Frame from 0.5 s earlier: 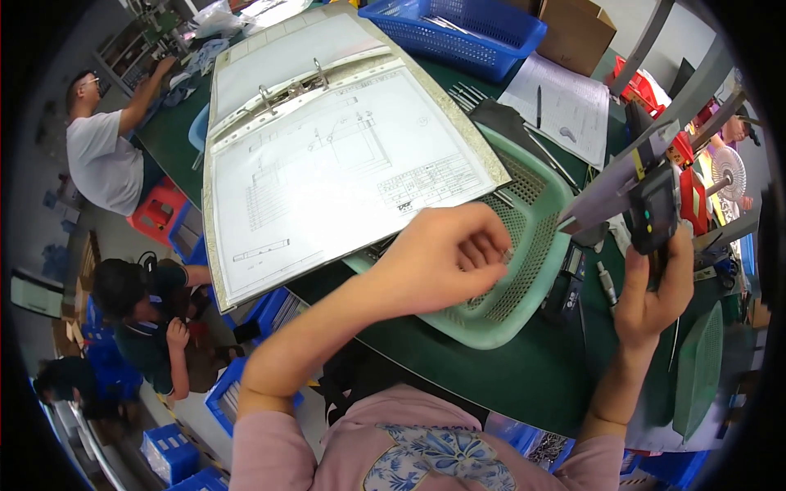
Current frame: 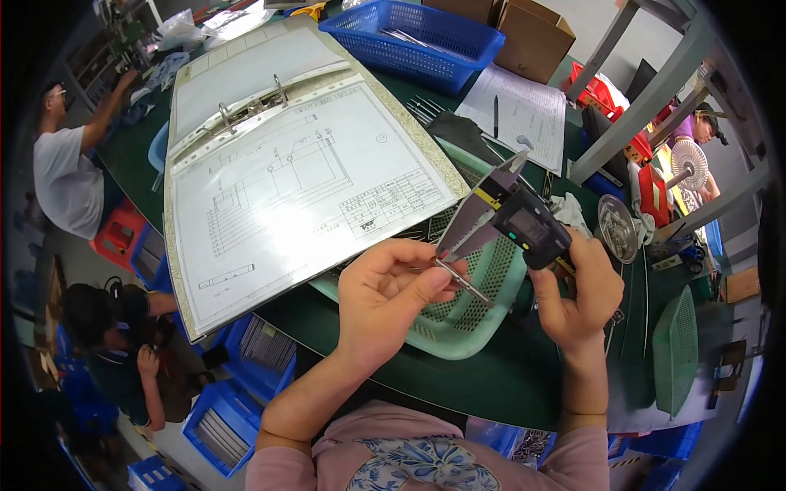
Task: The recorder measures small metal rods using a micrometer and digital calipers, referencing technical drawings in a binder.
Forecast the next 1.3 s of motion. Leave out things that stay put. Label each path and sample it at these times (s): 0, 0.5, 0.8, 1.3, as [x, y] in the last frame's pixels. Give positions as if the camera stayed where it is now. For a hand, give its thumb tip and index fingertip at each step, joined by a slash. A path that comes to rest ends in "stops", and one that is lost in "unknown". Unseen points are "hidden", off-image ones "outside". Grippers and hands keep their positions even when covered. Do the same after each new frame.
digital caliper: [518, 218] [516, 216] [496, 223] [490, 215]
left hand: [439, 270]/[435, 250] [443, 281]/[441, 262] [431, 280]/[426, 263] [433, 279]/[426, 259]
right hand: [532, 261]/[559, 224] [526, 264]/[558, 241] [519, 267]/[550, 244] [518, 262]/[545, 230]

